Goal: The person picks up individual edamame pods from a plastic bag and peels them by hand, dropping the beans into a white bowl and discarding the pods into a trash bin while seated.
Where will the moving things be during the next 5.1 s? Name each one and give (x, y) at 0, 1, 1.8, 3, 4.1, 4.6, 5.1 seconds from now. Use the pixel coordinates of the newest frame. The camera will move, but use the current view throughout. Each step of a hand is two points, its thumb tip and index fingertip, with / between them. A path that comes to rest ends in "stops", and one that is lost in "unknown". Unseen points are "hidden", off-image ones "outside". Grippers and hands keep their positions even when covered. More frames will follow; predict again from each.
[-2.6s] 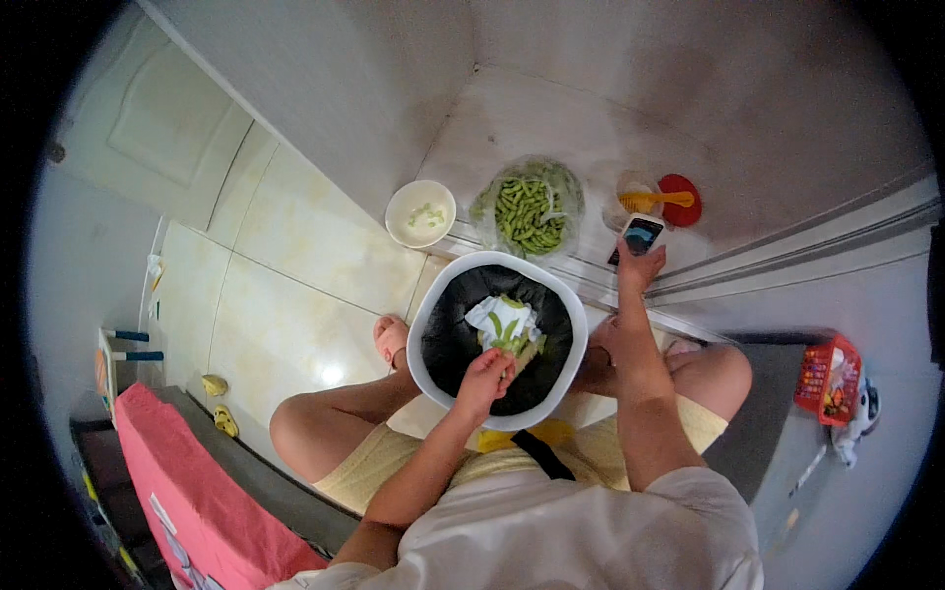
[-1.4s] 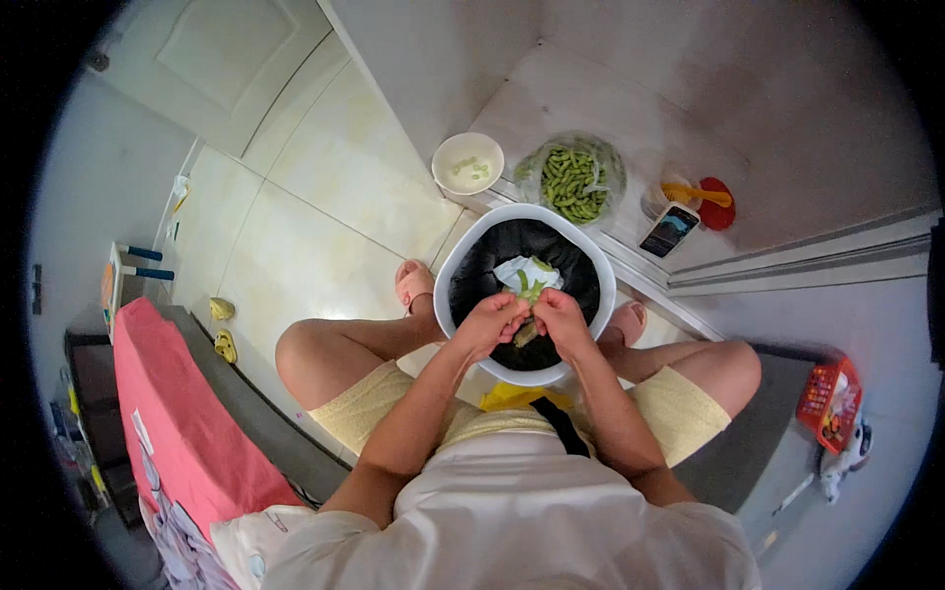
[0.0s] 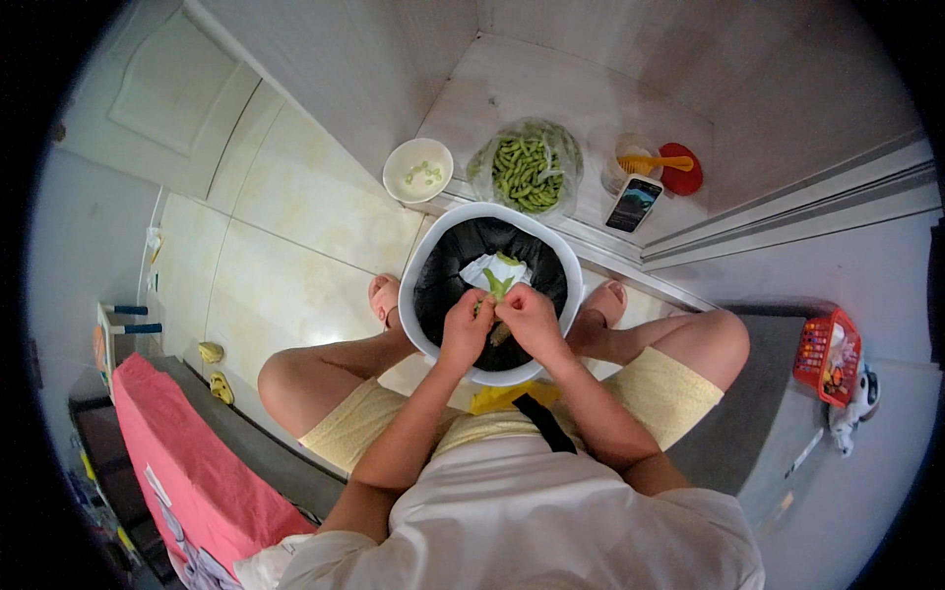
green edamame pod: (487, 305) (499, 313) (488, 314) (494, 309) (508, 325) (498, 327) (491, 313)
left hand: (489, 295)/(490, 303) (399, 151)/(392, 148) (487, 316)/(478, 315) (491, 315)/(487, 324) (512, 330)/(504, 339) (508, 328)/(497, 335) (494, 319)/(488, 315)
right hand: (498, 301)/(509, 303) (496, 309)/(504, 311) (491, 321)/(499, 318) (508, 289)/(502, 288) (617, 152)/(605, 152) (611, 156)/(596, 157) (496, 311)/(496, 306)

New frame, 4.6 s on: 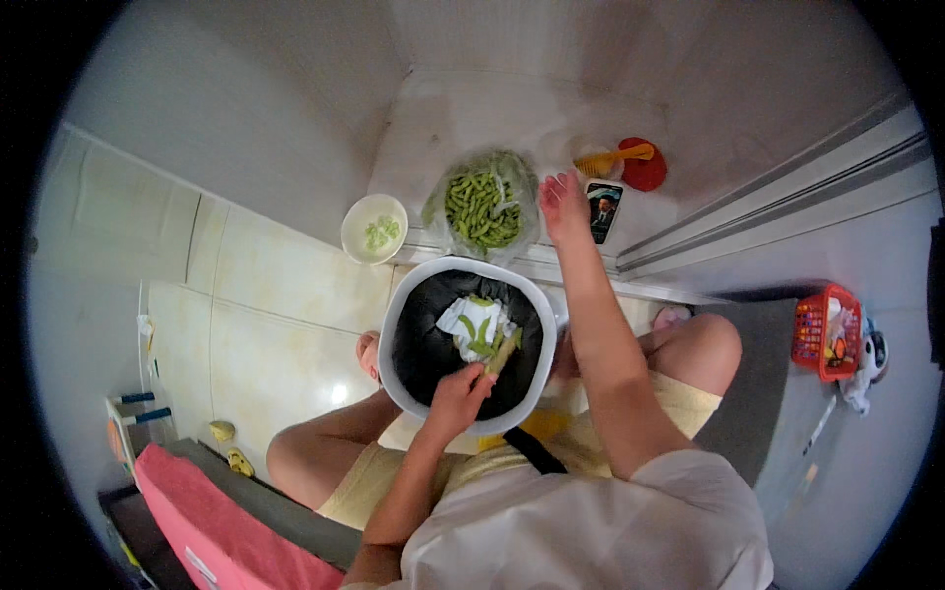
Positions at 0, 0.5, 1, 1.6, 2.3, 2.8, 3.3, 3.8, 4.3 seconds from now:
green edamame pod: (486, 373) (477, 359) (473, 354) (475, 361) (480, 371) (477, 357) (478, 357) (479, 367) (482, 365)
left hand: (495, 373)/(487, 380) (480, 365)/(474, 361) (473, 359)/(467, 363) (469, 359)/(470, 366) (477, 379)/(476, 373) (471, 355)/(481, 359) (469, 359)/(484, 354) (486, 371)/(487, 375) (484, 376)/(478, 368)
right hand: (573, 170)/(558, 174) (481, 357)/(482, 350) (479, 357)/(480, 357) (477, 369)/(485, 364) (484, 370)/(491, 368) (482, 357)/(484, 362) (486, 354)/(489, 347) (484, 360)/(490, 363) (485, 362)/(495, 359)

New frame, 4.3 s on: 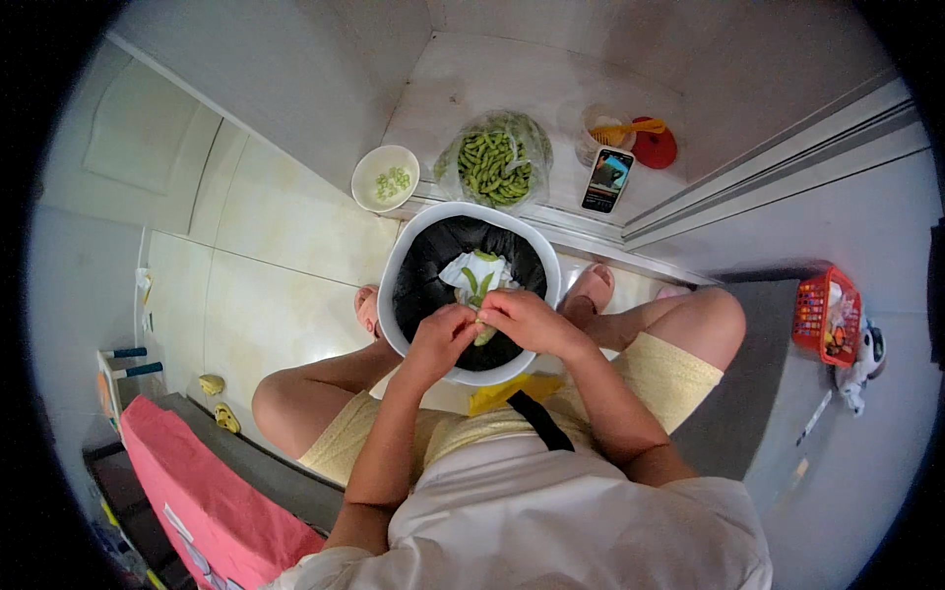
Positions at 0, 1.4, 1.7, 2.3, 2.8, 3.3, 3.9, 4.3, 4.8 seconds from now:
left hand: (479, 327)/(474, 319) (459, 296)/(467, 308) (458, 297)/(464, 308) (470, 306)/(477, 304) (467, 295)/(485, 324) (480, 301)/(493, 307) (490, 312)/(488, 315) (475, 309)/(463, 309) (478, 315)/(465, 312)
right hand: (482, 312)/(491, 311) (474, 305)/(474, 297) (472, 307)/(473, 301) (486, 300)/(485, 295) (503, 159)/(506, 152) (499, 160)/(508, 159) (501, 293)/(494, 280) (483, 294)/(479, 292) (482, 299)/(479, 300)

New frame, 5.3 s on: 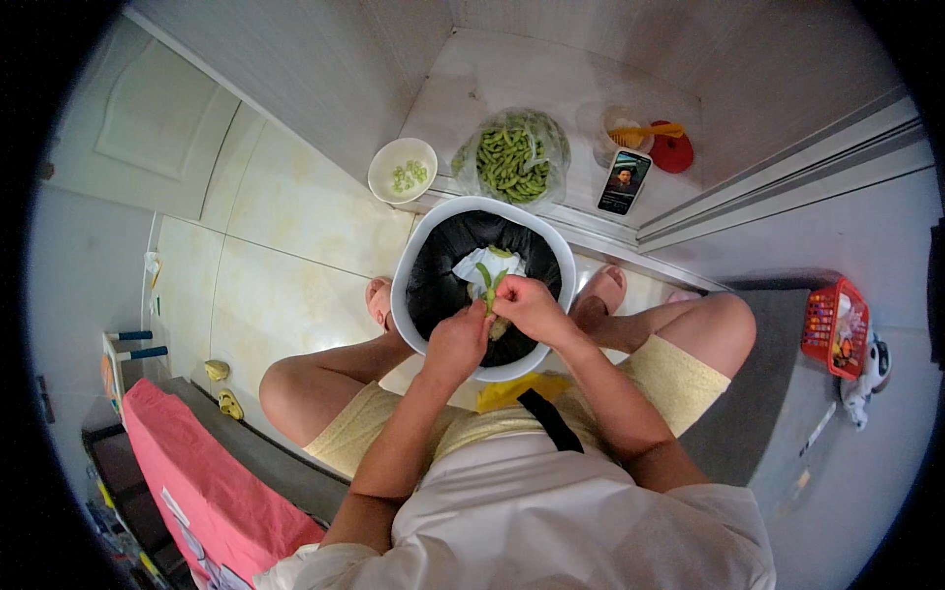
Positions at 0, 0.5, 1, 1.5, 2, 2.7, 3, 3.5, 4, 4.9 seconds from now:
left hand: (492, 314)/(479, 314) (482, 300)/(488, 319) (480, 295)/(482, 296) (472, 295)/(471, 291) (493, 309)/(491, 309) (494, 303)/(494, 307) (493, 306)/(494, 309) (494, 309)/(498, 311) (494, 309)/(497, 314) (500, 311)/(498, 332)
right hand: (493, 300)/(497, 300) (497, 287)/(500, 299) (485, 300)/(498, 301) (482, 310)/(488, 302) (495, 303)/(500, 300) (494, 293)/(502, 303) (489, 301)/(504, 307) (486, 305)/(503, 309) (488, 304)/(504, 309) (506, 164)/(516, 159)

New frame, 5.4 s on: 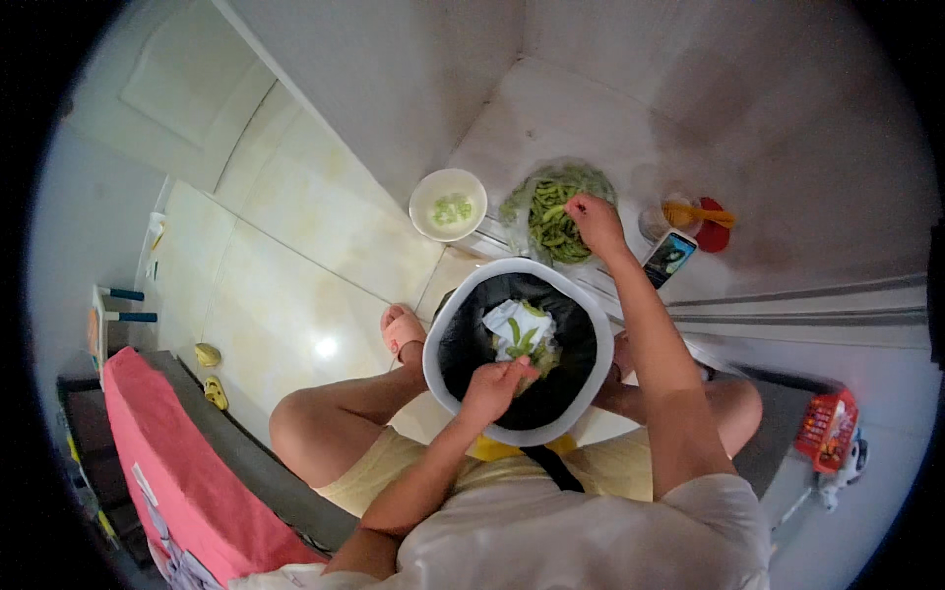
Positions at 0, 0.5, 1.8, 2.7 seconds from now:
green edamame pod: (569, 211) (534, 357) (525, 357) (519, 354)
left hand: (528, 361)/(532, 372) (527, 372)/(524, 369) (529, 367)/(519, 369) (514, 370)/(505, 368)
right hand: (571, 202)/(573, 206) (543, 355)/(542, 348) (528, 348)/(528, 355) (526, 359)/(520, 359)

